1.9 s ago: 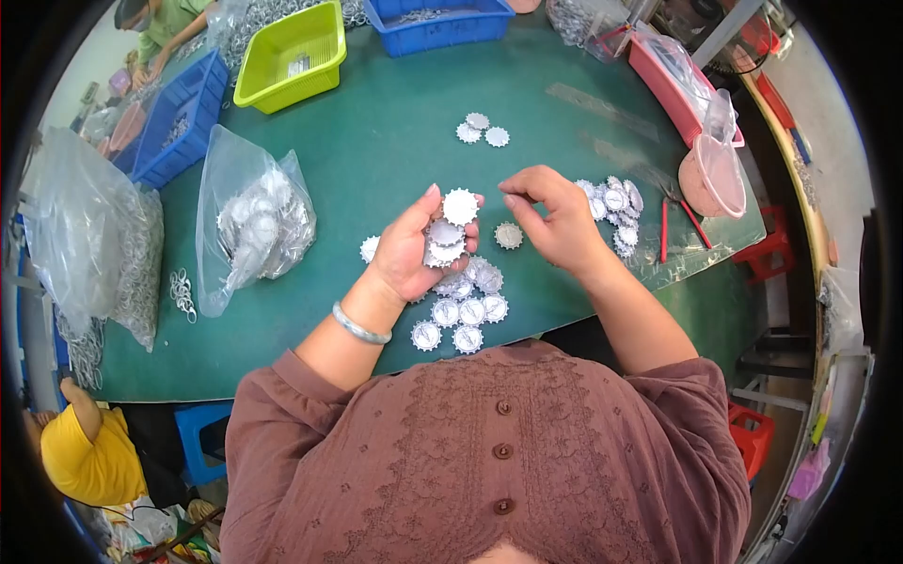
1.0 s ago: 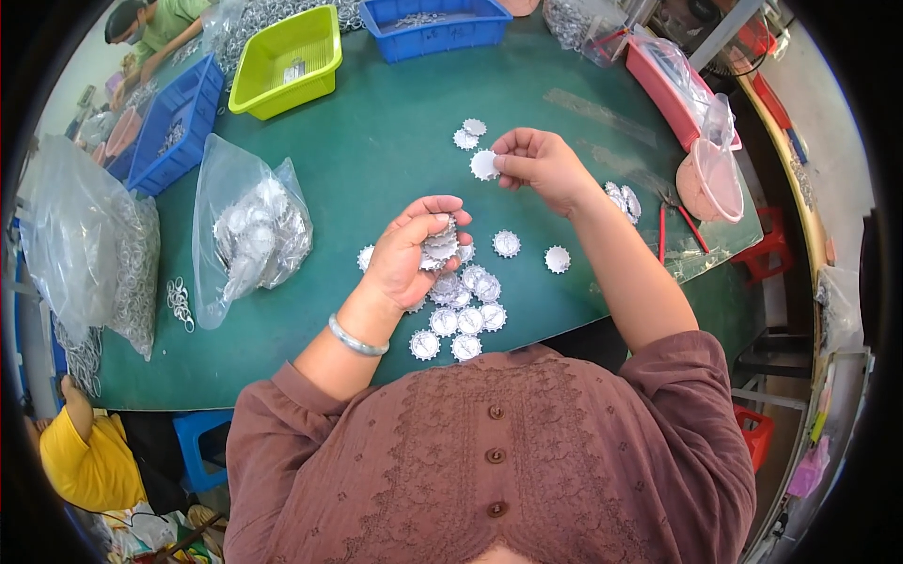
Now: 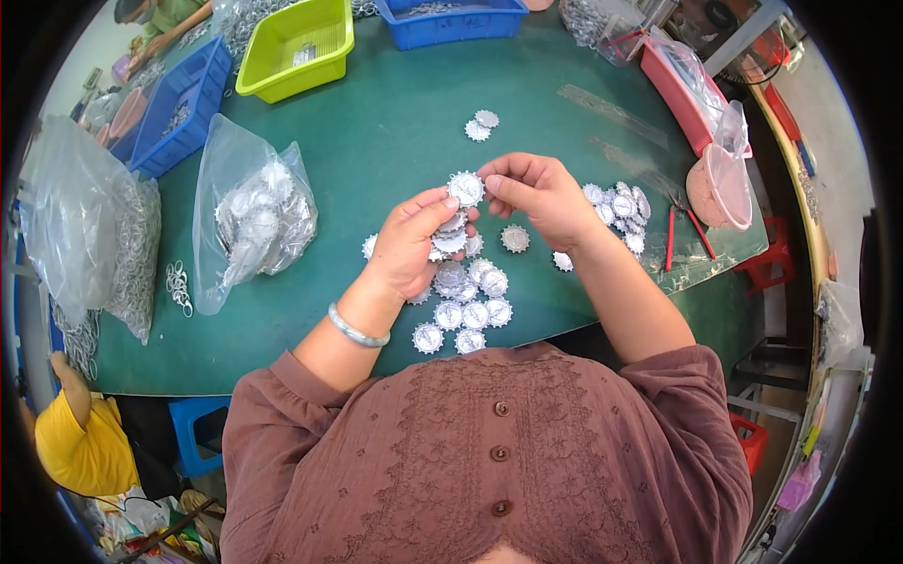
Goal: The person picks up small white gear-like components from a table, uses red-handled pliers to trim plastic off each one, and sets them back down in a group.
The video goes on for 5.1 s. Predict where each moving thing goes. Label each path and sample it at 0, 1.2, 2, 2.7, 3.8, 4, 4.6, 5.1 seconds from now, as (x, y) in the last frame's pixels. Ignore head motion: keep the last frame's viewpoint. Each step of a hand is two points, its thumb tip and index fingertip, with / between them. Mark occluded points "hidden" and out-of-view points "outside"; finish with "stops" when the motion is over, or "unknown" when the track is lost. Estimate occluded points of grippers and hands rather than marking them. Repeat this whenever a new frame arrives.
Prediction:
stack of white gear-like discs: (449, 234) (449, 234) (448, 232) (458, 240) (450, 235) (449, 234) (449, 237) (385, 228)
white gear-like disc: (487, 118) (487, 119) (469, 184) (458, 185) (474, 186) (472, 186) (449, 210) hidden
left hand: (450, 199)/(467, 195) (453, 206)/(465, 190) (447, 191)/(457, 196) (460, 199)/(472, 194) (444, 195)/(466, 196) (441, 192)/(465, 194) (446, 187)/(471, 191) (393, 207)/(405, 194)
right hand: (489, 184)/(480, 177) (495, 122)/(488, 113) (492, 189)/(483, 169) (479, 209)/(469, 182) (493, 187)/(490, 178) (493, 186)/(490, 179) (480, 204)/(475, 197) (487, 121)/(475, 109)

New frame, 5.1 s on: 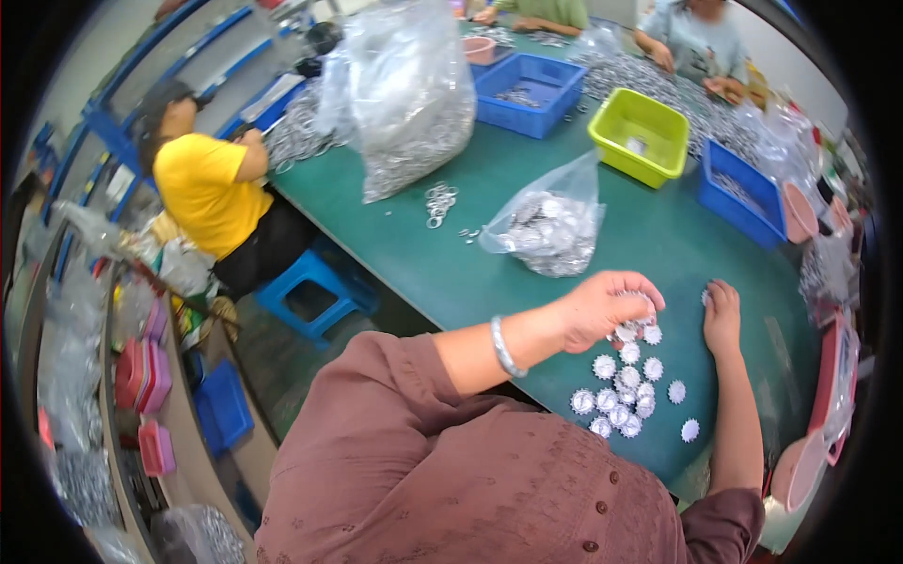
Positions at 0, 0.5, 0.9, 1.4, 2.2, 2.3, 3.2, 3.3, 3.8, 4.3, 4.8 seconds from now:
stack of white gear-like discs: (634, 313) (524, 218) hidden hidden hidden hidden hidden hidden hidden hidden hidden
white gear-like disc: (707, 298) (706, 296) (719, 333) (709, 389) (677, 378) (677, 379) (700, 401) (698, 403) (671, 362) hidden hidden
left hand: (650, 306)/(658, 304) (544, 211)/(546, 205) (566, 196)/(570, 181) (674, 362)/(680, 362) (669, 335)/(689, 365) (669, 336)/(690, 365) (677, 389)/(691, 384) (681, 391)/(690, 390) (660, 352)/(660, 353) (549, 198)/(557, 180) (582, 420)/(620, 376)
right hand: (710, 300)/(710, 284) (707, 296)/(711, 286) (724, 330)/(723, 328) (715, 391)/(714, 387) (702, 409)/(704, 400) (702, 409)/(704, 401) (692, 411)/(692, 407) (698, 411)/(686, 407) (693, 421)/(692, 414) (725, 451)/(729, 443) (684, 442)/(700, 432)

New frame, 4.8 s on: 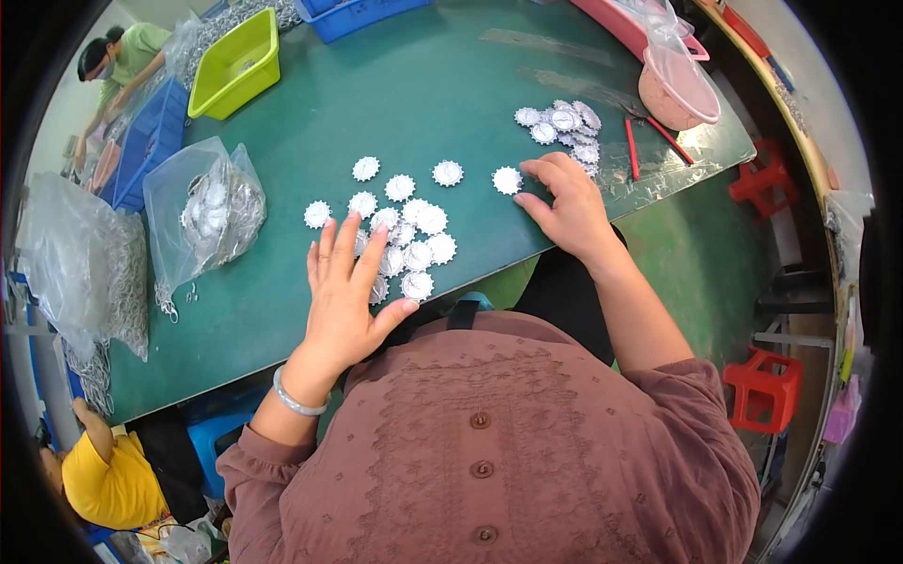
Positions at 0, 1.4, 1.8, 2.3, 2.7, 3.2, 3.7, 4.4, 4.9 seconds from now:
white gear-like disc: (506, 179) (491, 127) stops
white gear-like disc: (447, 173) (445, 170) (446, 147) stops
white gear-like disc: (365, 168) (365, 168) (365, 168) (364, 170) (355, 174) (365, 208) (375, 227) (401, 220) (394, 236)
red-handled pliers: (641, 128) (641, 128) (641, 128) (641, 128) (641, 128) (641, 128) (641, 128) (642, 130) (651, 144)
left hand: (406, 298)/(380, 231) (354, 279)/(338, 246) (352, 274)/(340, 247) (348, 277)/(334, 250) (336, 253)/(326, 225) (369, 214)/(373, 204) (360, 225)/(370, 212) (373, 217)/(399, 206) (392, 227)/(399, 223)
right hand: (526, 195)/(529, 171) (457, 178)/(462, 161) (460, 138)/(459, 135) (377, 179)/(371, 154) (376, 193)/(357, 162) (390, 211)/(373, 188) (590, 138)/(611, 119) (636, 153)/(661, 137) (662, 162)/(667, 151)

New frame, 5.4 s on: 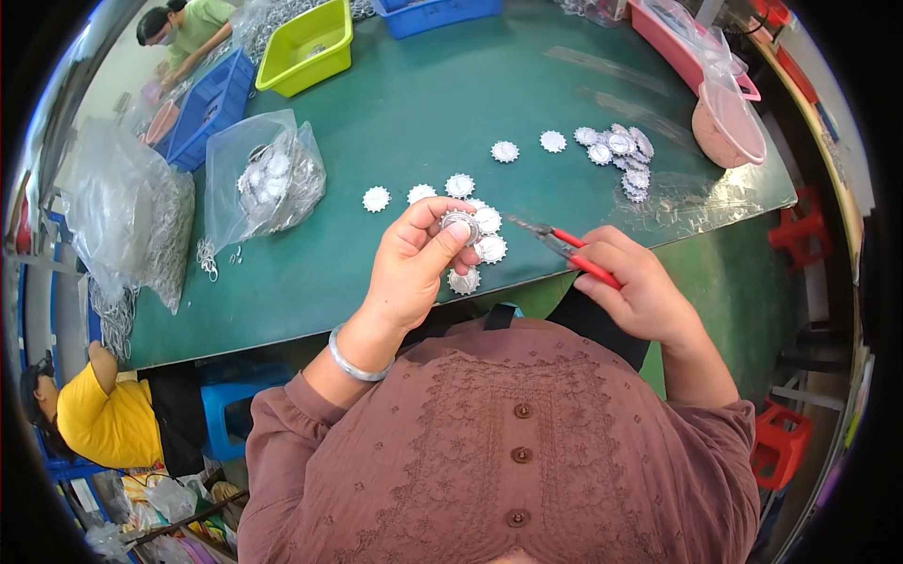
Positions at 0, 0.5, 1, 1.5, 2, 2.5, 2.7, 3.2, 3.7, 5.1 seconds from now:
red-handled pliers: (557, 243) (529, 247) (530, 249) (531, 253) (529, 257) (531, 253) (530, 248) (533, 241) stops
right hand: (582, 281)/(582, 264) (551, 289)/(553, 274) (551, 289)/(558, 275) (546, 293)/(552, 283) (545, 292)/(555, 285) (556, 287)/(565, 277) (552, 284)/(561, 274) (551, 277)/(563, 267) stops

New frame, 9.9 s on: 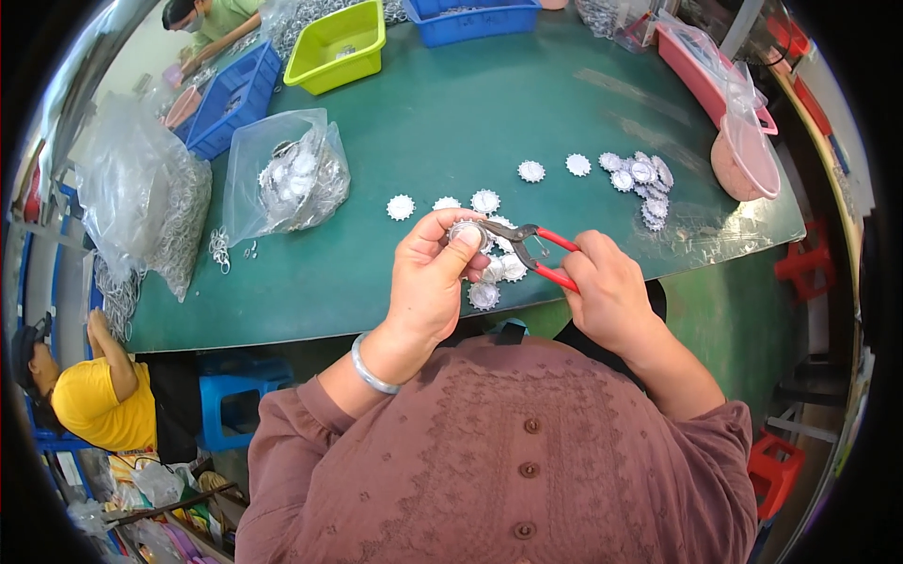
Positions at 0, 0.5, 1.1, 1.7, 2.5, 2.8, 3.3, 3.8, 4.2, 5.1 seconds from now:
white gear-like disc: (468, 235) (452, 232) (392, 234) (467, 238) (444, 294) (409, 291) (428, 280) (445, 268) (444, 269) (477, 252)
red-handled pliers: (540, 251) (530, 243) (664, 194) (698, 181) (693, 175) (693, 203) (694, 191) (694, 191) (694, 191) (695, 183)
left hand: (472, 229)/(478, 217) (454, 226)/(460, 213) (397, 228)/(396, 213) (482, 229)/(481, 222) (455, 284)/(453, 271) (390, 293)/(404, 264) (404, 283)/(426, 254) (422, 271)/(448, 254) (435, 264)/(449, 246) (487, 260)/(493, 230)
right hand: (567, 278)/(575, 274) (555, 271)/(568, 265) (662, 214)/(662, 209) (691, 191)/(698, 186) (689, 180)/(703, 167) (680, 194)/(687, 177) (485, 282)/(479, 271) (469, 266)/(465, 257) (583, 218)/(594, 196) (694, 218)/(714, 190)

